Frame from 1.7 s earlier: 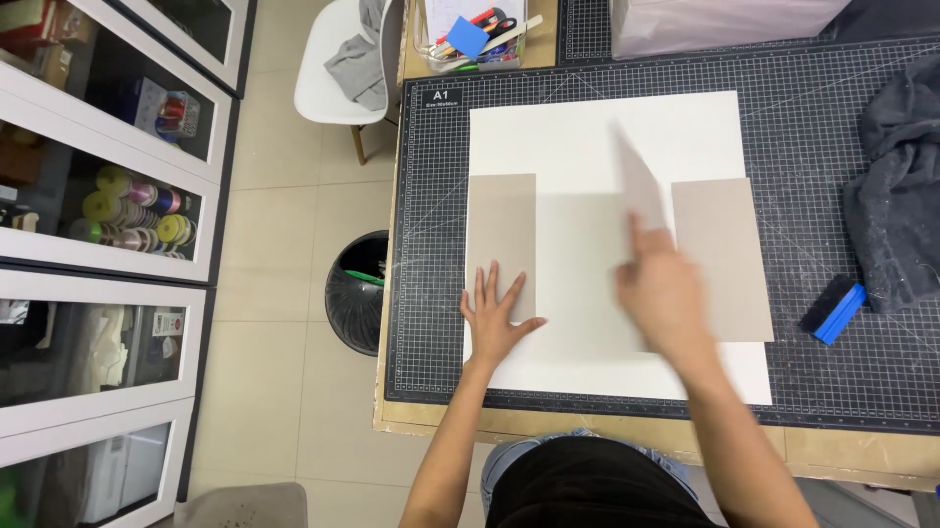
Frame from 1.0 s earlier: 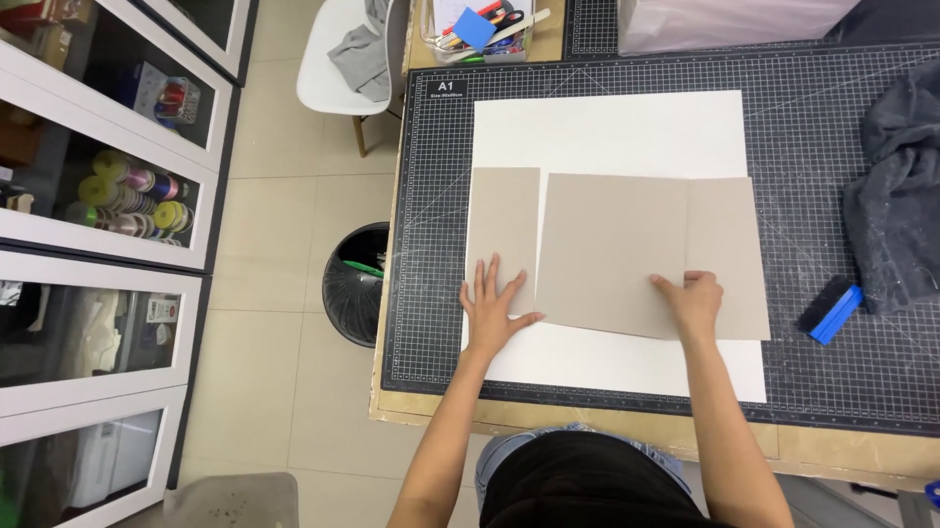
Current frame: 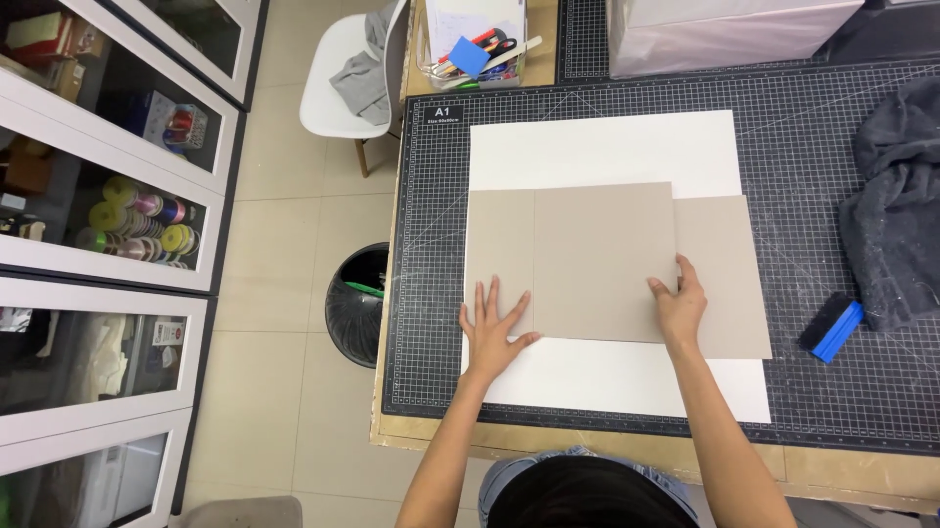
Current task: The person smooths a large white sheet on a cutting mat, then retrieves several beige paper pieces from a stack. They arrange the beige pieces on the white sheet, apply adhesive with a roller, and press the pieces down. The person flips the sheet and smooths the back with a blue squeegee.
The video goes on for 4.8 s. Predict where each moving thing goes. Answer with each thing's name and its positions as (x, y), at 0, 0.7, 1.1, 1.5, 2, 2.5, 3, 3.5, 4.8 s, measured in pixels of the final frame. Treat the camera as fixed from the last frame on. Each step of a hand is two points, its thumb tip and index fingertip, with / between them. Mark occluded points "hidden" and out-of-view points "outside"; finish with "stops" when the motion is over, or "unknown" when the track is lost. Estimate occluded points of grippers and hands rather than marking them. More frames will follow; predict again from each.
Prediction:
narrow beige cardboard panel: (721, 276) (735, 272) (731, 270) (721, 267) (630, 350) (608, 395) (604, 381) (603, 380) (601, 369)
left hand: (542, 333)/(531, 295) (542, 330)/(537, 295) (541, 331)/(538, 298) (542, 331)/(538, 298) (539, 333)/(537, 299) (540, 336)/(535, 301) (540, 335)/(535, 300) (537, 352)/(509, 310) (542, 334)/(501, 293)
right hand: (654, 278)/(680, 256) (692, 292)/(773, 273) (693, 286)/(777, 262) (683, 270)/(749, 245) (644, 341)/(644, 312) (625, 438)/(615, 384) (623, 428)/(616, 378) (645, 432)/(651, 361) (649, 414)/(654, 349)

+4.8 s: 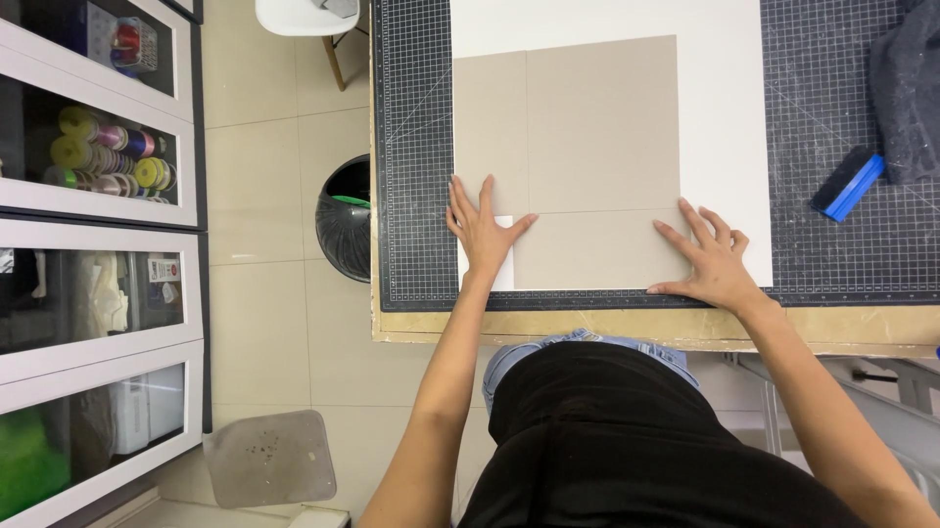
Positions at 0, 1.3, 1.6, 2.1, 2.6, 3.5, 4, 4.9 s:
narrow beige cardboard panel: (599, 249) (598, 247) (598, 247) (610, 278) (733, 128) (724, 122) stops
left hand: (537, 218)/(491, 178) (534, 214)/(491, 175) (542, 207)/(481, 169) (547, 201)/(485, 157) (550, 202)/(491, 158) (552, 201)/(495, 158) stops
right hand: (649, 290)/(655, 225) (647, 286)/(651, 225) (646, 288)/(651, 226) (680, 294)/(692, 248) (760, 192)/(792, 168) (753, 184)/(780, 158) (750, 184)/(752, 162) (685, 181)/(714, 155)

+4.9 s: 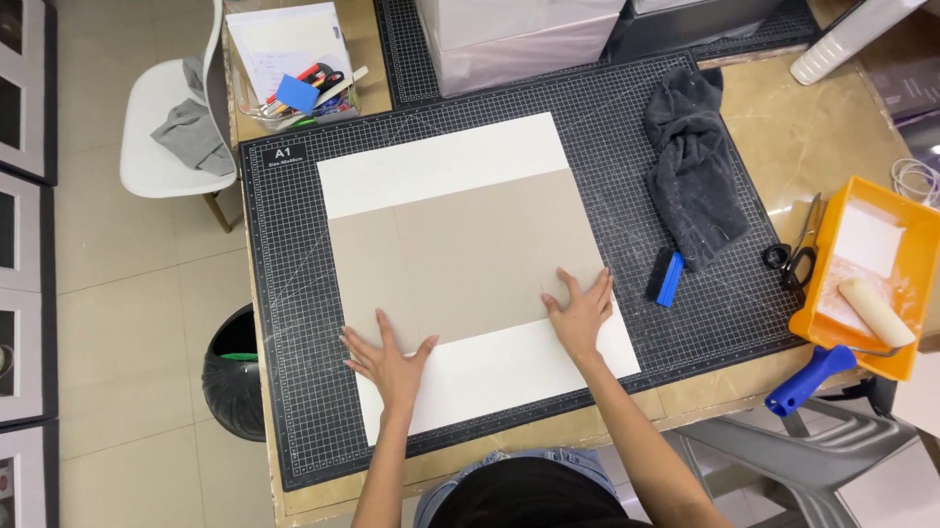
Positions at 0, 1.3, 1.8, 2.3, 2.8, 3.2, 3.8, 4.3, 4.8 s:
glue roller with blue handle: (849, 352) (849, 352) (849, 352) (849, 352) (849, 352) (849, 352) (849, 352) (898, 353) outside
left hand: (439, 339)/(382, 310) (418, 337)/(378, 315) (425, 342)/(385, 322) (426, 341)/(385, 321) (426, 340)/(385, 322) (426, 342)/(387, 323) (428, 338)/(387, 313) (566, 340)/(571, 321) (830, 343)/(837, 337)
right hand: (545, 295)/(561, 270) (539, 294)/(563, 269) (541, 294)/(567, 269) (541, 292)/(567, 269) (539, 293)/(567, 269) (543, 293)/(569, 269) (551, 290)/(576, 265) (789, 370)/(865, 348) (914, 348)/(935, 321)

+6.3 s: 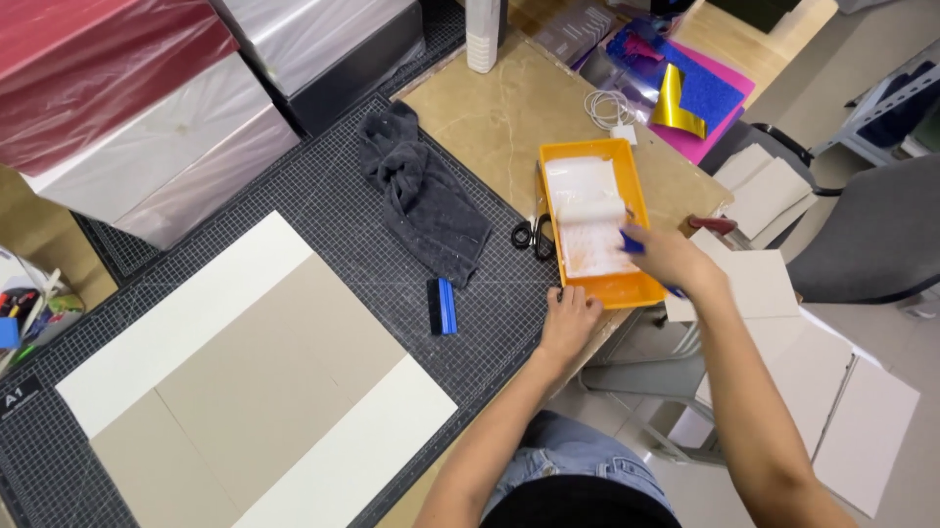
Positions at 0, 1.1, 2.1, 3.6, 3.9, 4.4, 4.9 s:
glue roller with blue handle: (624, 232) (647, 257) (617, 267) (647, 308) (647, 277) (644, 261) hidden
left hand: (590, 308)/(589, 307) (597, 306)/(595, 306) (595, 306)/(593, 307) (593, 308)/(590, 308) (591, 309)/(589, 310) (616, 314)/(609, 308) (432, 393)/(417, 380)
right hand: (635, 264)/(624, 240) (678, 291)/(664, 267) (655, 276)/(653, 272) (653, 344)/(650, 308) (644, 301)/(649, 272) (650, 287)/(652, 280) (577, 359)/(563, 329)

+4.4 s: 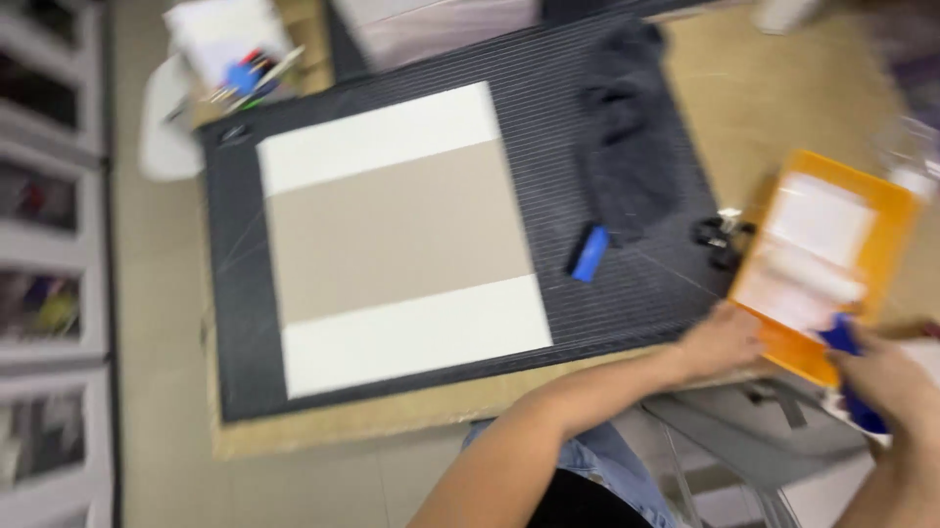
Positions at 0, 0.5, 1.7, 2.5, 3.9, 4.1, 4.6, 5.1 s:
glue roller with blue handle: (840, 323) hidden (414, 197) (466, 263) (513, 260) (517, 184) (519, 168) (466, 186)
left hand: (760, 356)/(756, 346) (541, 315)/(534, 297) (487, 318)/(477, 286) (497, 316)/(477, 277) stops
right hand: (829, 352)/(834, 346) (736, 369)/(737, 333) (410, 239)/(421, 213) (464, 282)/(475, 253) (511, 297)/(535, 268) (507, 241)/(514, 235) (510, 221)/(514, 211) (471, 225)/(477, 191)

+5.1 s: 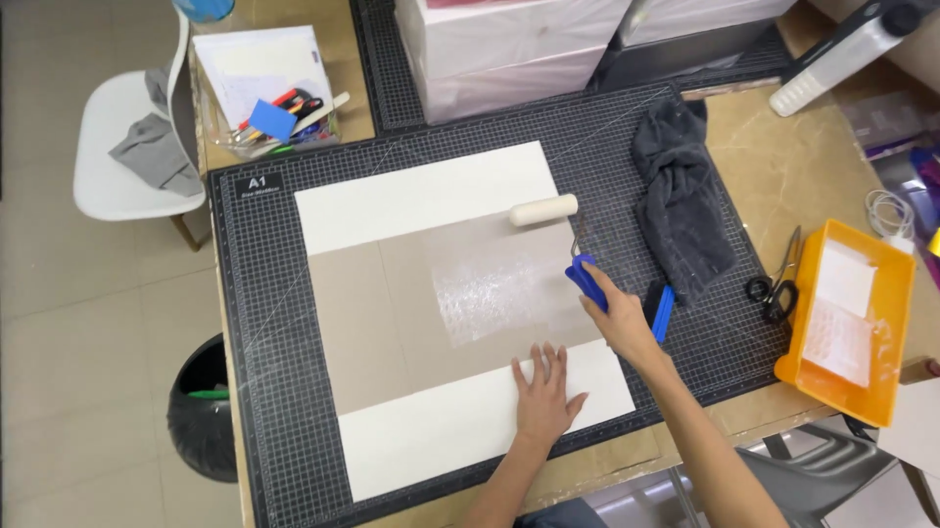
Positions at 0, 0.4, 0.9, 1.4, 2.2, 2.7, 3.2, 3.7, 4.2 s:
glue roller with blue handle: (574, 257) (584, 285) (623, 386) (627, 392) (610, 392) (564, 352) (554, 402) (540, 380) (500, 266)
left hand: (586, 391)/(561, 348) (588, 391)/(566, 351) (518, 278)/(534, 268) (511, 275)/(522, 279) (514, 272)/(525, 269) (514, 270)/(525, 265) (517, 270)/(525, 276) (510, 270)/(526, 258) (412, 415)/(430, 384)
right hand: (584, 299)/(585, 262) (596, 332)/(589, 302) (639, 449)/(635, 405) (638, 449)/(634, 406) (617, 446)/(607, 405) (574, 415)/(567, 379) (559, 461)/(555, 415) (547, 437)/(541, 400) (504, 308)/(501, 277)

